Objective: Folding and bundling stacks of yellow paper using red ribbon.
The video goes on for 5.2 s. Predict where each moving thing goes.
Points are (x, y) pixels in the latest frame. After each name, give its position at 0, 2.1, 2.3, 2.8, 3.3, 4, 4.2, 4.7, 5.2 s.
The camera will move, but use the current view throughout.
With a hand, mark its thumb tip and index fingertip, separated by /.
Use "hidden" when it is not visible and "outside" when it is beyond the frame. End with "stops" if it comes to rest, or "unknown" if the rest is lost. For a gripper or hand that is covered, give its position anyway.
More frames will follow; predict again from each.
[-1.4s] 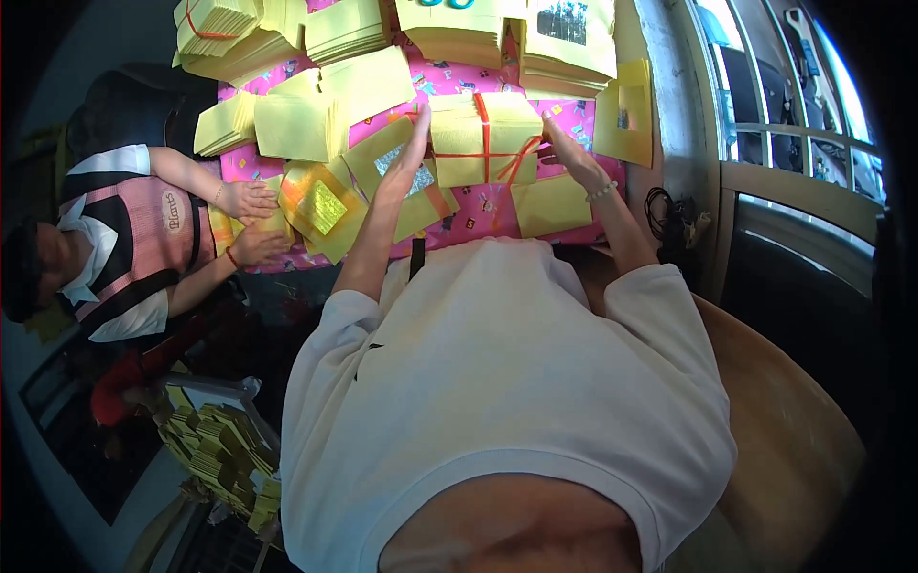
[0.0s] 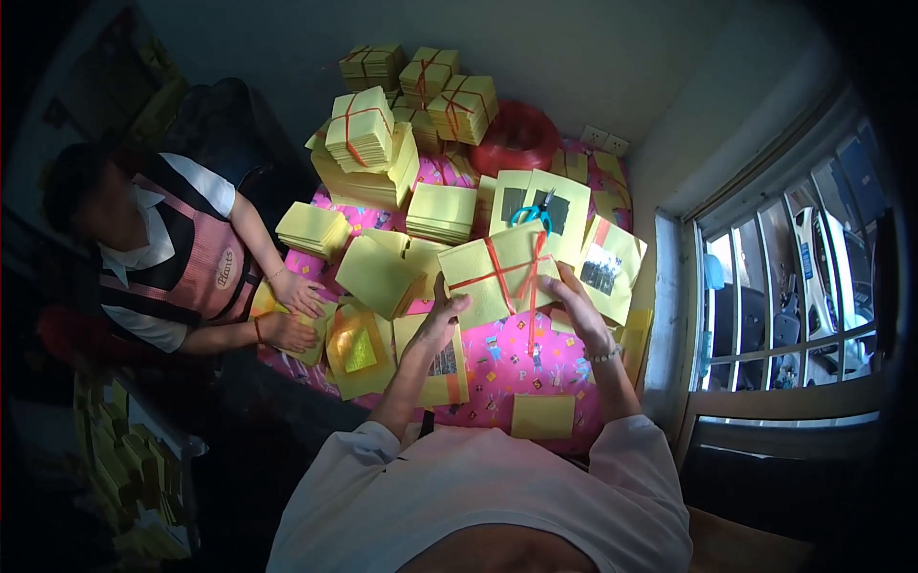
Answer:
small stack of folded yellow paper: (542, 415) (542, 415) (542, 415) (542, 414) (534, 409) (520, 364) stops
left hand: (465, 297)/(455, 274) (443, 64)/(435, 62) (493, 172)/(491, 157) (426, 409)/(426, 396) (509, 415)/(504, 402) (452, 385)/(448, 366) (424, 401)/(421, 384) (430, 406)/(429, 392) (428, 398)/(425, 394)
right hand: (548, 280)/(545, 263) (502, 379)/(525, 340) (505, 374)/(525, 337) (563, 406)/(582, 390) (551, 415)/(573, 414) (538, 368)/(552, 360) (481, 397)/(482, 380) (463, 398)/(463, 388) (463, 391)/(466, 386)

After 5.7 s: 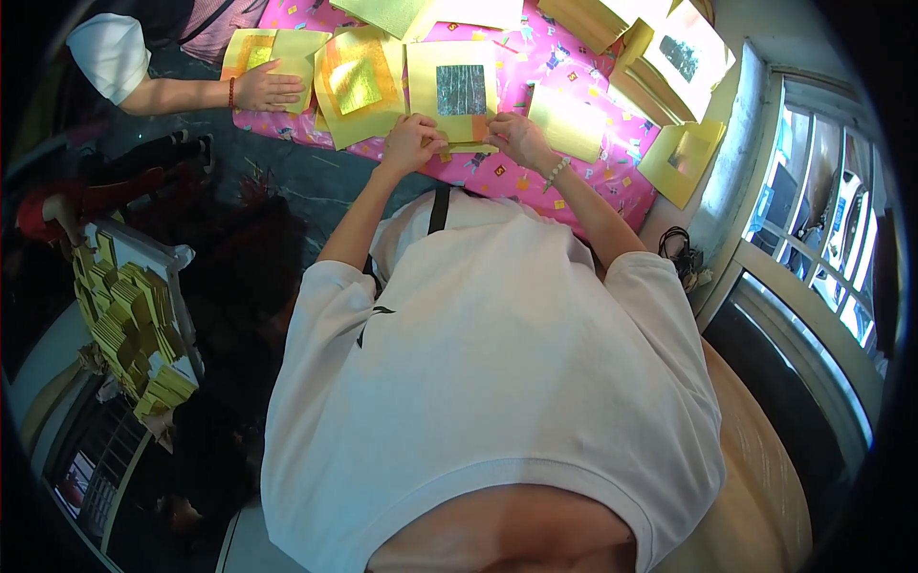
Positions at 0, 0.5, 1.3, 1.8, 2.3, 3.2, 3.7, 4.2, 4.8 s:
yellow paper sheets with silver foil: (452, 93) (452, 94) (453, 91) (452, 76) stops
left hand: (442, 144)/(439, 139) (443, 148)/(439, 142) (449, 148)/(440, 132) (426, 102)/(421, 92) (421, 88)/(411, 93) (420, 81)/(402, 72) (421, 81)/(413, 78) (421, 81)/(417, 80) (445, 88)/(421, 75)
right hand: (487, 140)/(493, 136) (489, 152)/(489, 136) (490, 139)/(486, 122) (490, 95)/(495, 93) (480, 83)/(491, 88) (479, 77)/(495, 83) stops

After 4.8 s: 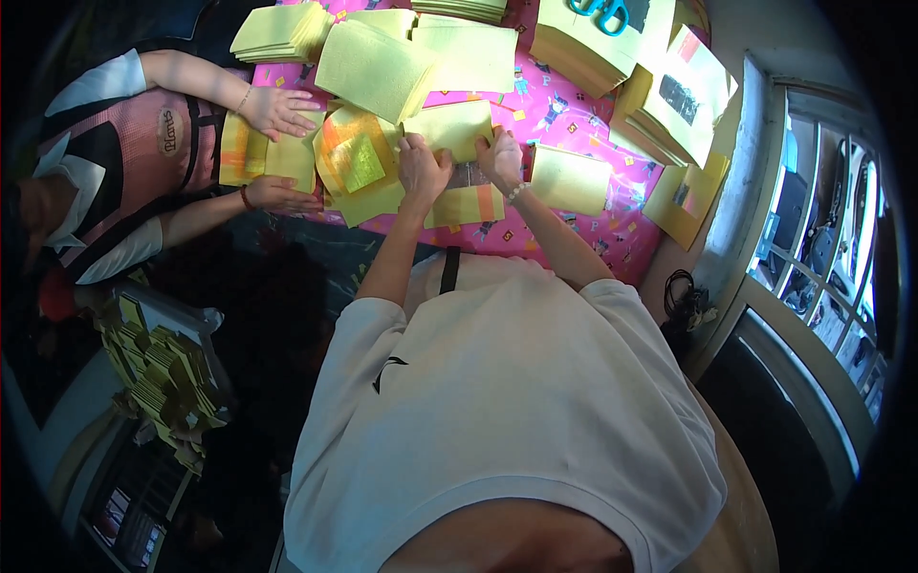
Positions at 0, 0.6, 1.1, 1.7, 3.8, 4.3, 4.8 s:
yellow paper sheets with silver foil: (448, 132) (448, 134) (449, 129) (449, 133) (556, 178) (566, 178) (570, 180)
left hand: (446, 152)/(421, 142) (446, 151)/(419, 141) (446, 152)/(421, 143) (447, 159)/(424, 141) (517, 186)/(516, 173) (534, 187)/(528, 176) (531, 192)/(520, 170)
right hand: (481, 138)/(494, 134) (482, 136)/(496, 130) (461, 160)/(468, 155) (461, 161)/(469, 156) (583, 192)/(596, 183) (590, 196)/(600, 186) (596, 199)/(607, 188)

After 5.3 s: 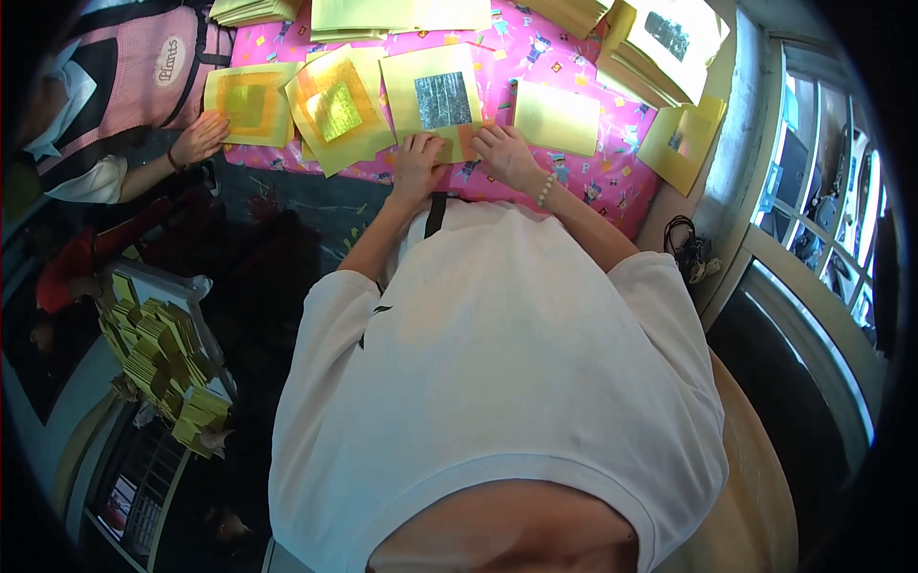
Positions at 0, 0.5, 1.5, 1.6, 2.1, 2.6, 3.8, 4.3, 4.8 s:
yellow paper sheets with silver foil: (433, 105) (429, 103) (431, 103) (431, 103) (429, 101) (425, 77) (422, 67) stops
left hand: (446, 166)/(445, 143) (444, 156)/(440, 150) (446, 153)/(438, 146) (446, 154)/(438, 147) (419, 157)/(414, 130) (408, 103)/(401, 101) (405, 88)/(386, 82) (405, 86)/(392, 83) (404, 85)/(394, 82)
right hand: (481, 161)/(477, 147) (475, 151)/(479, 146) (477, 147)/(480, 144) (477, 147)/(480, 144) (478, 134)/(481, 130) (461, 104)/(469, 92) (461, 78)/(481, 89) stops

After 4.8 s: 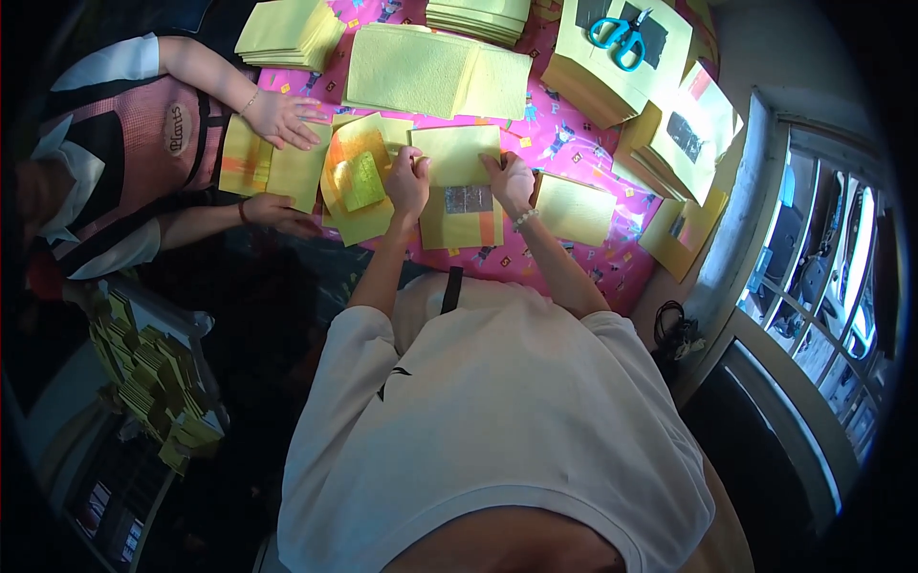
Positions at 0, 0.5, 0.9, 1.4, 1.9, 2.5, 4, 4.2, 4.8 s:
yellow paper sheets with silver foil: (455, 156) (453, 155) (454, 156) (453, 152) (455, 151) (459, 149) (459, 146) (452, 145) (566, 199)
left hand: (427, 159)/(417, 155) (425, 159)/(417, 156) (427, 158)/(422, 157) (453, 171)/(429, 155) (454, 173)/(430, 156) (448, 181)/(441, 175) (428, 163)/(417, 167) (421, 162)/(420, 158) (530, 216)/(526, 202)
right hand: (482, 158)/(498, 165) (482, 158)/(498, 164) (481, 155)/(497, 161) (483, 152)/(500, 154) (467, 181)/(475, 176) (468, 179)/(476, 175) (458, 184)/(466, 170) (455, 181)/(468, 162) (591, 218)/(602, 215)

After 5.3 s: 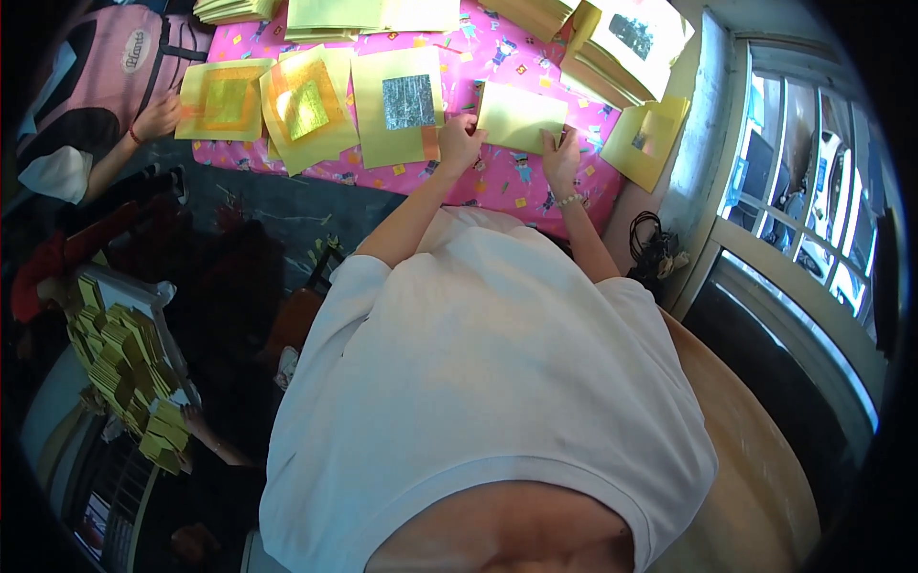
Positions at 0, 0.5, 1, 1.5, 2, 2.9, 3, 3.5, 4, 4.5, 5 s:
yellow paper sheets with silver foil: (399, 106) (399, 106) (386, 109) (388, 110) (392, 109) (395, 107) (393, 107) (398, 108) (395, 111) (393, 109) (385, 89)
left hand: (486, 131)/(478, 122) (397, 152)/(384, 135) (393, 167)/(391, 150) (395, 156)/(391, 151) (394, 149)/(392, 147) (392, 145)/(394, 142) (391, 145)/(392, 143) (398, 157)/(395, 144) (400, 158)/(393, 142) (399, 166)/(391, 144) (368, 120)/(363, 110)
right hand: (543, 131)/(558, 127) (507, 135)/(516, 116) (443, 161)/(441, 143) (442, 147)/(445, 142) (443, 152)/(442, 139) (446, 148)/(435, 128) (445, 149)/(435, 128) (442, 148)/(434, 131) (442, 147)/(432, 129) (437, 138)/(437, 129) (429, 111)/(436, 99)

